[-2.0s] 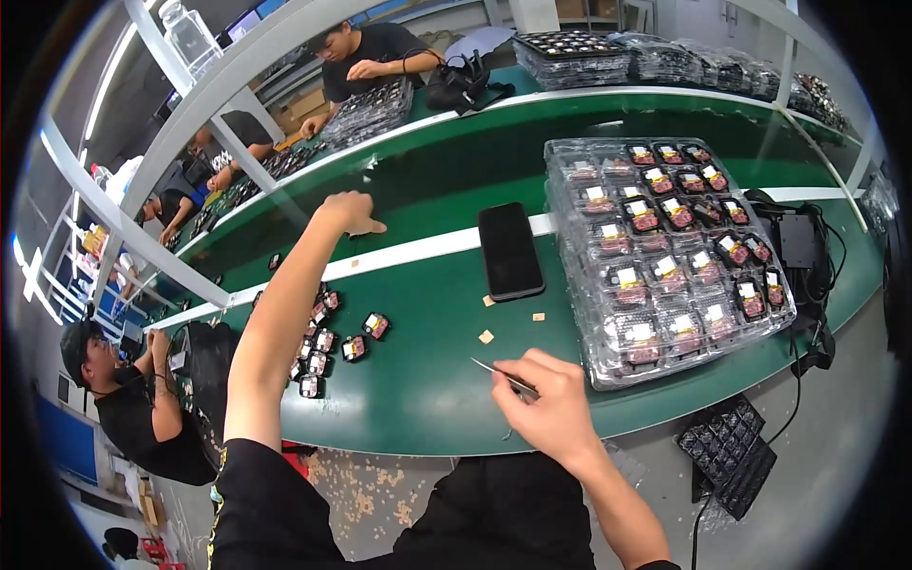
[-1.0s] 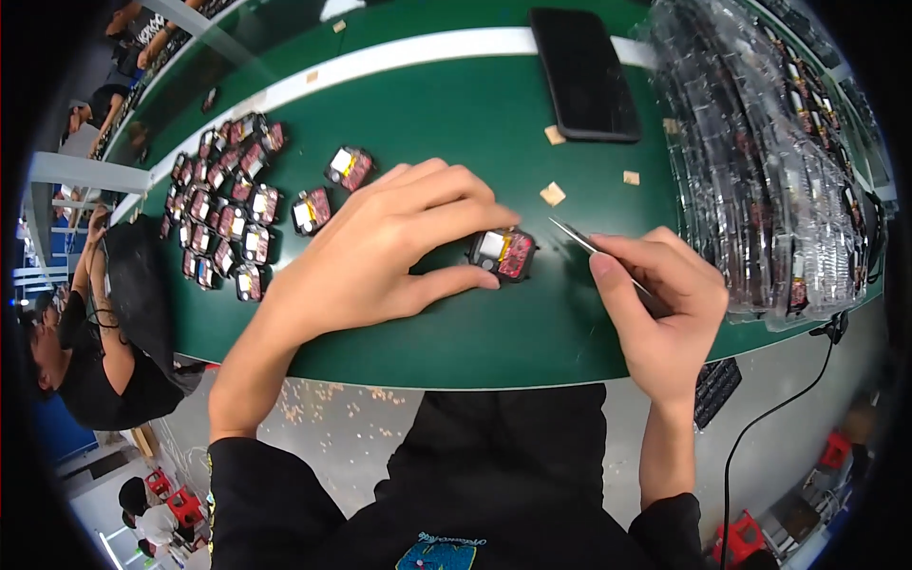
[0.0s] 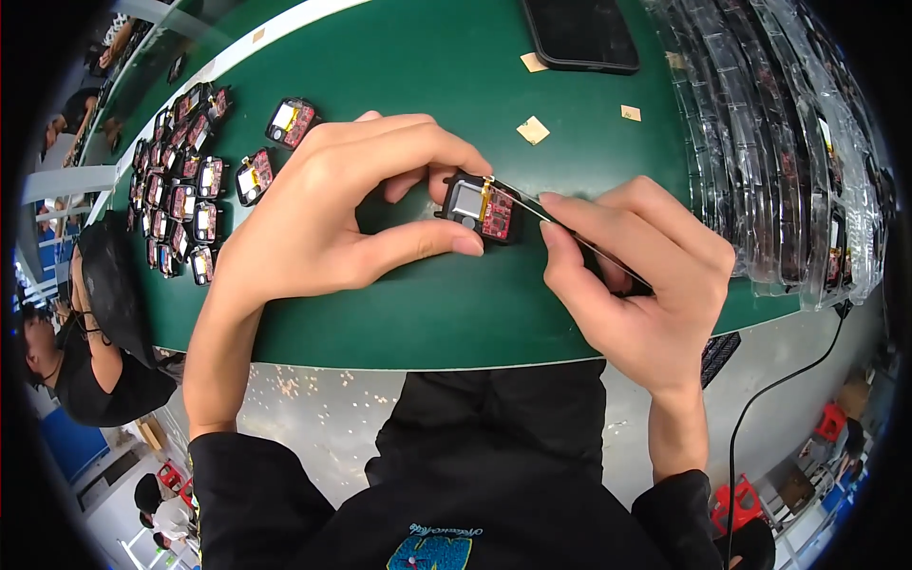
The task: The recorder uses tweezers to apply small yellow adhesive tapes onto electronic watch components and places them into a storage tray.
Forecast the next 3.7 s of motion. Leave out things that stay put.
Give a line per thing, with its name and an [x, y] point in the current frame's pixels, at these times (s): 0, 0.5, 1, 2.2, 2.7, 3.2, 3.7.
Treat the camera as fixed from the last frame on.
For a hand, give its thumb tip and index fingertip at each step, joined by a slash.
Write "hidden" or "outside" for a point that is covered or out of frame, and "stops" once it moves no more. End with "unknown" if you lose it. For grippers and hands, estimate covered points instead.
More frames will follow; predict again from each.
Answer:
metal tweezers: [570, 234] [571, 238] [570, 243] [568, 245] [586, 238] [568, 216] [551, 201]
black watch component with red circuit board: [482, 208] [469, 218] [472, 225] [470, 228] [471, 223] [425, 187] [864, 141]
left hand: [455, 257]/[478, 172] [445, 272]/[475, 186] [453, 279]/[475, 194] [456, 277]/[471, 202] [435, 264]/[466, 188] [427, 231]/[433, 148] unknown
right hand: [563, 231]/[550, 199] [570, 239]/[551, 215] [563, 239]/[546, 221] [568, 243]/[549, 223] [576, 231]/[571, 207] [558, 213]/[556, 188] [544, 208]/[539, 182]

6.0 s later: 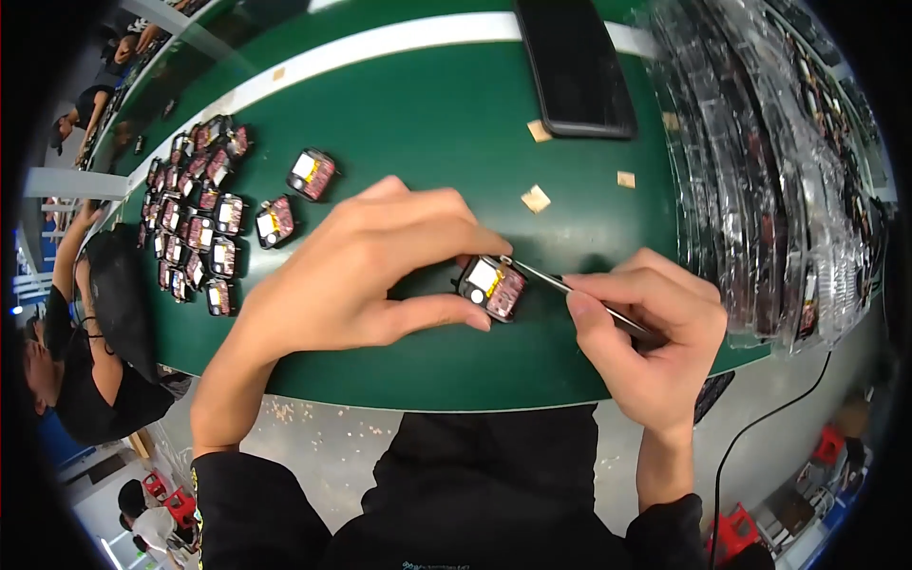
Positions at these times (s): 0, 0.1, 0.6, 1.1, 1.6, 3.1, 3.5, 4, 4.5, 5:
metal tweezers: [581, 299] [580, 302] [576, 296] [574, 300] [571, 303] [568, 311] [576, 303] [565, 279] [551, 262] [563, 277]
black watch component with red circuit board: [492, 286] [492, 283] [490, 277] [484, 282] [480, 284] [478, 290] [474, 284] [437, 245] [854, 261] hidden
left hand: [463, 329]/[493, 247] [465, 333]/[489, 247] [468, 331]/[486, 242] [454, 332]/[480, 247] [450, 338]/[478, 249] [447, 341]/[470, 259] [443, 330]/[469, 253] [430, 281]/[442, 208] [841, 286]/[862, 238] outside
right hand: [580, 300]/[577, 282] [575, 302]/[572, 287] [572, 298]/[566, 276] [568, 303]/[557, 278] [569, 305]/[556, 284] [563, 307]/[549, 291] [568, 303]/[568, 290] [556, 278]/[557, 259] [546, 267]/[543, 244] [557, 276]/[554, 256]

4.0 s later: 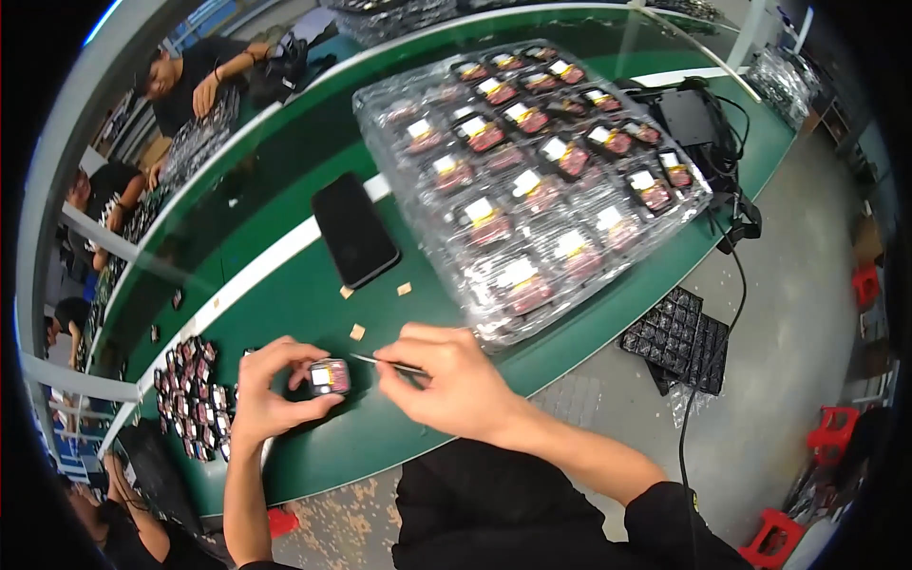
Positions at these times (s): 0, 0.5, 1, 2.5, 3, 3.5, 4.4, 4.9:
metal tweezers: [390, 365] [385, 359] [398, 364] [413, 353] [412, 367] [412, 368] [408, 371] [408, 375]
black watch component with red circuit board: [329, 376] [592, 191] hidden hidden hidden hidden hidden hidden
black watch component with red circuit board: hidden hidden hidden [372, 362] [366, 375] [366, 376] [357, 382] [356, 386]
left hand: [336, 398]/[322, 355] [583, 227]/[597, 160] [248, 224]/[244, 203] [368, 402]/[353, 329] [365, 406]/[358, 354] [361, 410]/[357, 355] [348, 420]/[352, 362] [344, 421]/[354, 364]
right hand: [384, 367]/[379, 356] [381, 363]/[376, 351] [392, 365]/[388, 354] [409, 353]/[401, 338] [411, 368]/[401, 358] [410, 369]/[397, 359] [413, 373]/[390, 363] [412, 375]/[391, 367]

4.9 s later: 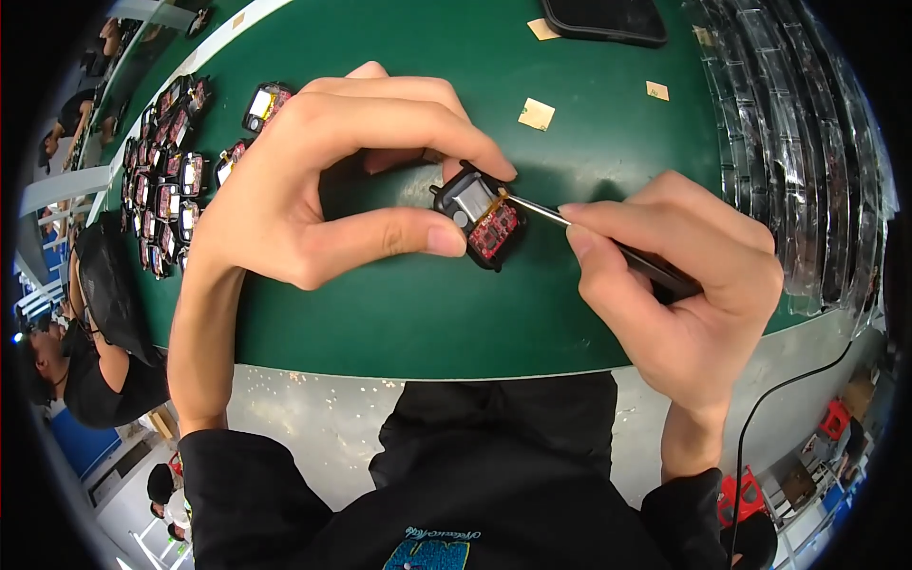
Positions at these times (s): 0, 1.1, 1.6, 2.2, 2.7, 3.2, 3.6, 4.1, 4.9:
metal tweezers: [598, 241] [595, 245] [596, 249] [591, 255] [625, 221] [601, 214] [577, 216] [579, 220] [617, 220]
black watch component with red circuit board: hidden hidden hidden hidden hidden hidden hidden outside [446, 128]
left hand: [424, 275]/[486, 169] [419, 274]/[465, 184] [430, 271]/[476, 185] [435, 272]/[476, 185] [451, 265]/[489, 181] unknown
right hand: [595, 241]/[579, 212] [589, 245]/[572, 217] [587, 244]/[573, 224] [584, 249]/[567, 232] [608, 209]/[610, 181] [580, 217]/[583, 188] [565, 224]/[570, 194] [566, 218]/[560, 187] [603, 211]/[606, 185]

